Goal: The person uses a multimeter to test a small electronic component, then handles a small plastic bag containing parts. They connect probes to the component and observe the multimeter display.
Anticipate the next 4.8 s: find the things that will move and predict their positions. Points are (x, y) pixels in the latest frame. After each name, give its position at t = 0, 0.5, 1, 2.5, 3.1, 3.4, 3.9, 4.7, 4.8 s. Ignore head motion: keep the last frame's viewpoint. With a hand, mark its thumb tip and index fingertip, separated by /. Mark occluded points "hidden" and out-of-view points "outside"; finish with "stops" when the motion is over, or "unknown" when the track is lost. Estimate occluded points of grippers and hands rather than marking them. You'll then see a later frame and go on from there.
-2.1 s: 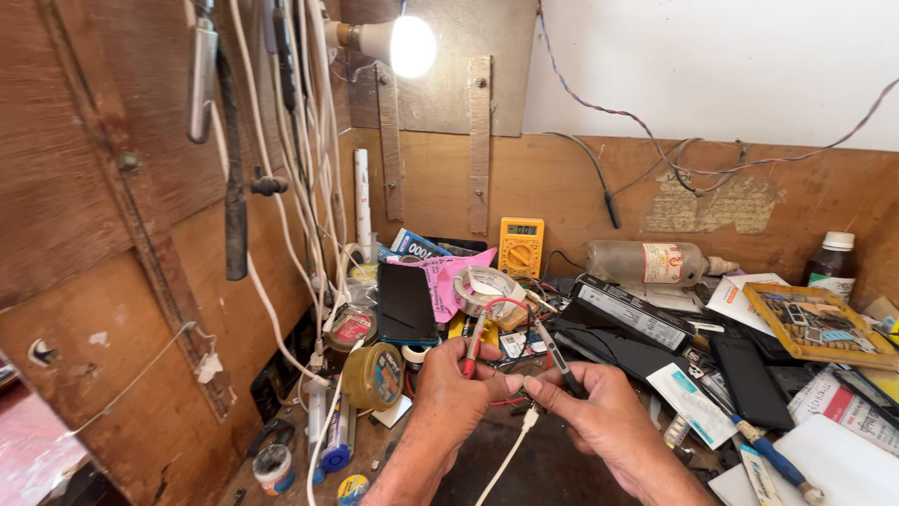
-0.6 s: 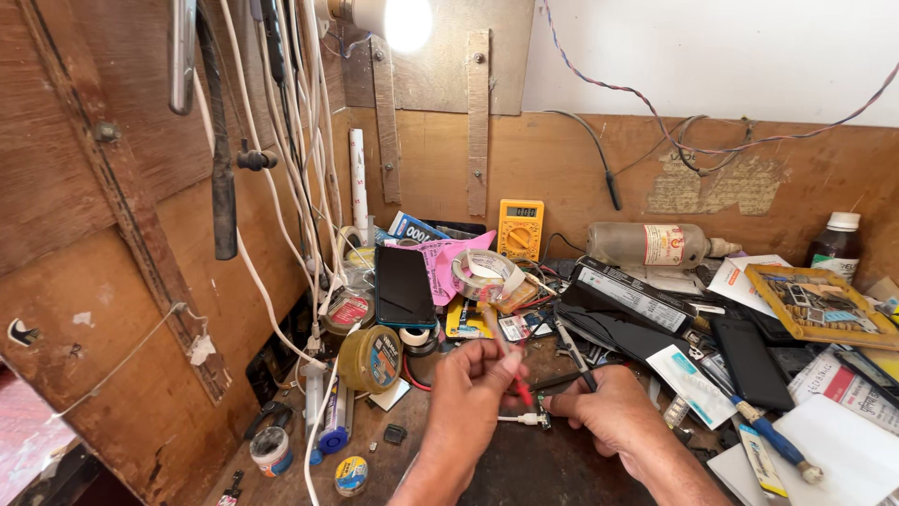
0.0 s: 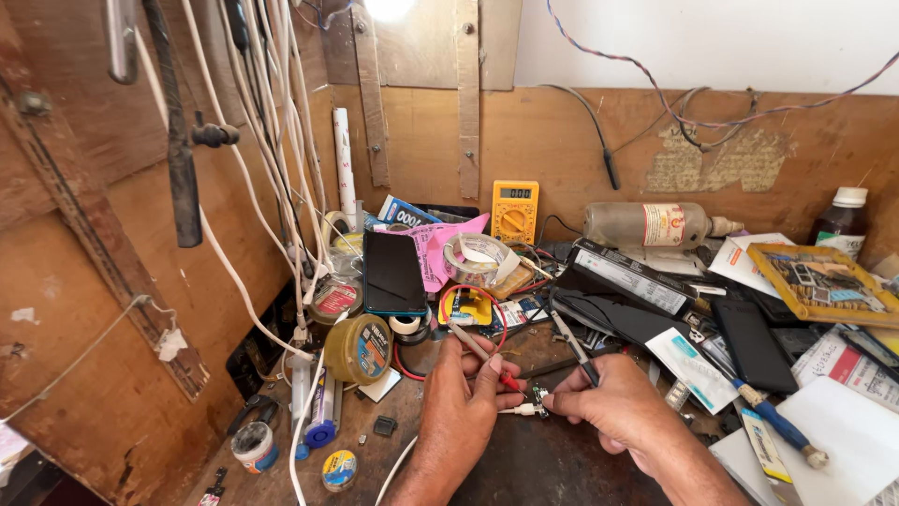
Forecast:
black multimeter probe: (576, 350) (575, 352) (576, 351) (614, 367) (612, 385) (613, 385) (615, 385) (605, 383) (605, 383)
white USB cable: (517, 410) (521, 410) (523, 412) (393, 470) (393, 470) (393, 470) (393, 470) hidden hidden
right hand: (550, 403)/(563, 408) (547, 405)/(562, 409) (547, 404)/(560, 409) (580, 383)/(572, 375) (579, 391)/(577, 389) (577, 392)/(575, 391) (577, 394)/(575, 393) (563, 396)/(563, 386) (562, 396)/(562, 385)

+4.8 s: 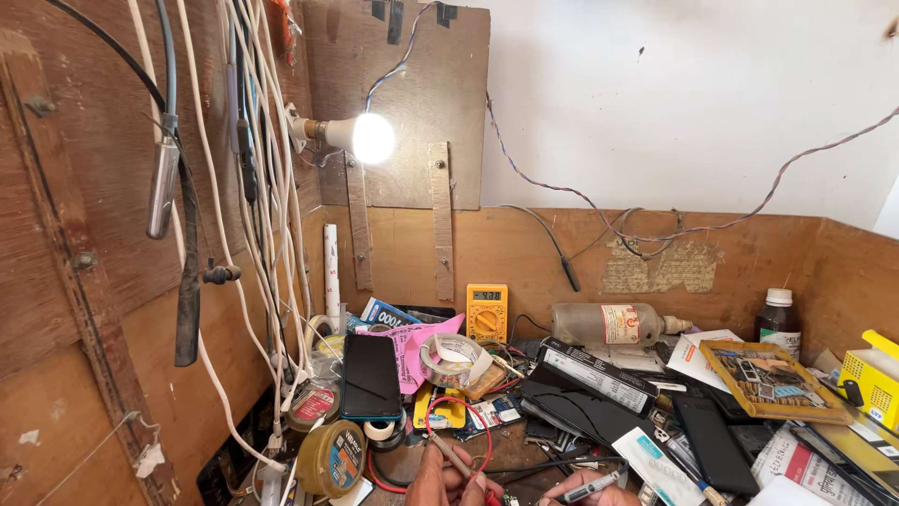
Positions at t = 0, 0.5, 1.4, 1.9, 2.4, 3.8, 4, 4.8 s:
red multimeter probe: (464, 468) (465, 470) (455, 469) (433, 468) (406, 438) (402, 458) stops
black multimeter probe: (584, 489) (581, 491) (561, 402) (515, 377) stops
small circuit board: outside outside outside (513, 505) (511, 505) (497, 484) (500, 480) (520, 472)
white USB cable: hidden hidden hidden outside outside outside (475, 499) (359, 499)
left hand: (474, 471)/(461, 453) (475, 471)/(461, 452) (480, 475)/(467, 450) (477, 470)/(467, 454) (453, 421)/(444, 427) outside (469, 501)/(465, 499) (444, 283)/(439, 283)
right hand: (546, 505)/(545, 492) (546, 493)/(554, 492) (557, 417)/(553, 411) (519, 499)/(536, 495) (509, 503)/(525, 492) (502, 497)/outside (515, 484)/(518, 498) (525, 486)/(524, 489)

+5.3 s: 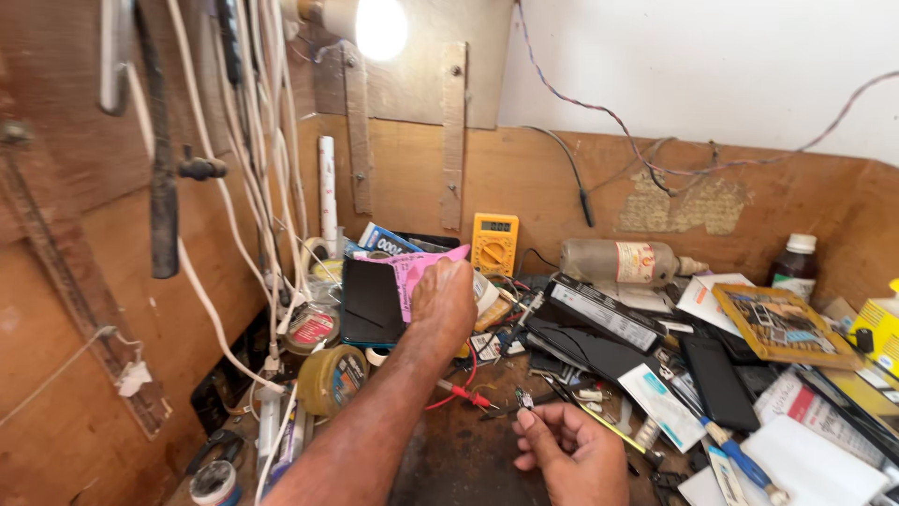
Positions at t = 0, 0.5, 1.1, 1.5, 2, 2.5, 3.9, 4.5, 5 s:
small circuit board: (525, 401) (538, 394) (533, 406) (529, 406) (524, 400) (519, 396) (496, 385) (498, 389) (502, 382)
left hand: (462, 294)/(462, 282) (525, 366)/(528, 377) (515, 389)/(523, 376) (516, 390)/(524, 382) (512, 390)/(518, 387) (504, 381)/(507, 373) (485, 371)/(490, 364) (487, 375)/(493, 365) (482, 367)/(494, 369)
right hand: (525, 416)/(522, 419) (543, 409)/(542, 404) (544, 421)/(549, 400) (548, 411)/(545, 403) (555, 414)/(562, 401) (622, 413)/(624, 410) (512, 398)/(506, 401) (513, 402)/(505, 402) (521, 399)/(511, 401)

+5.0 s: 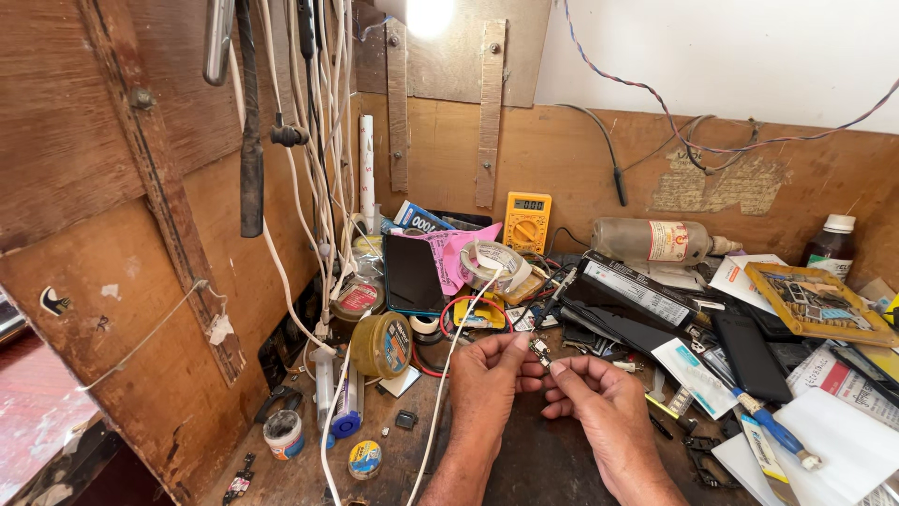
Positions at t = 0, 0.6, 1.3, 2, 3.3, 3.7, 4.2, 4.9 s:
small circuit board: (541, 351) (543, 367) (544, 362) (548, 368) (545, 367) (549, 368) (536, 358) (544, 354)
left hand: (522, 337)/(533, 339) (533, 346)/(535, 353) (539, 349)/(540, 358) (535, 346)/(539, 353) (527, 348)/(533, 340) (539, 350)/(540, 349) stops
right hand: (559, 369)/(548, 371) (550, 360)/(553, 353) (553, 368)/(554, 359) (560, 358)/(560, 356) (569, 367)/(565, 355) (568, 368)/(564, 356) (586, 360)/(584, 351) (653, 344)/(658, 346)

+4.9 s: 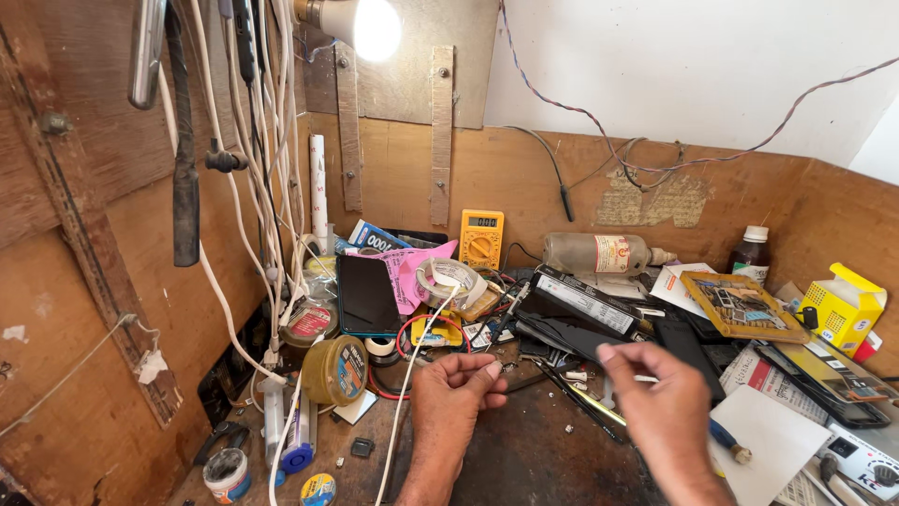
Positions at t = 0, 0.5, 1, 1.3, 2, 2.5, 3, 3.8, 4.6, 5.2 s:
small circuit board: (503, 370) (501, 379) (503, 378) (499, 378) (503, 380) (507, 388) (504, 390) (501, 392) (506, 390) (509, 386)
right hand: (604, 354)/(608, 356) (578, 369)/(581, 370) (573, 376)/(573, 370) (601, 366)/(605, 363) (554, 396)/(561, 386) (561, 383)/(574, 381) (761, 323)/(751, 324) (676, 414)/(692, 415) (599, 383)/(606, 379) (522, 398)/(523, 386)

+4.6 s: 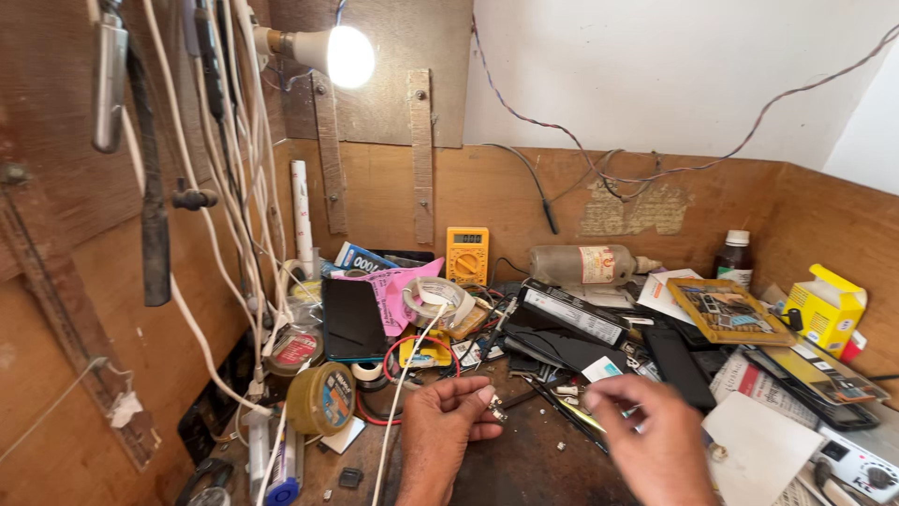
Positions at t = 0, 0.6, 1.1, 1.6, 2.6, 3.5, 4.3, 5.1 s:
small circuit board: (497, 409) (500, 405) (500, 406) (496, 405) (495, 405) (506, 405) (510, 401) (511, 397)
right hand: (589, 397)/(597, 393) (514, 416)/(514, 404) (515, 417)/(515, 404) (506, 410)/(504, 394) (503, 405)/(510, 402) (507, 393)/(512, 407) (510, 383)/(514, 398) (518, 381)/(517, 396)

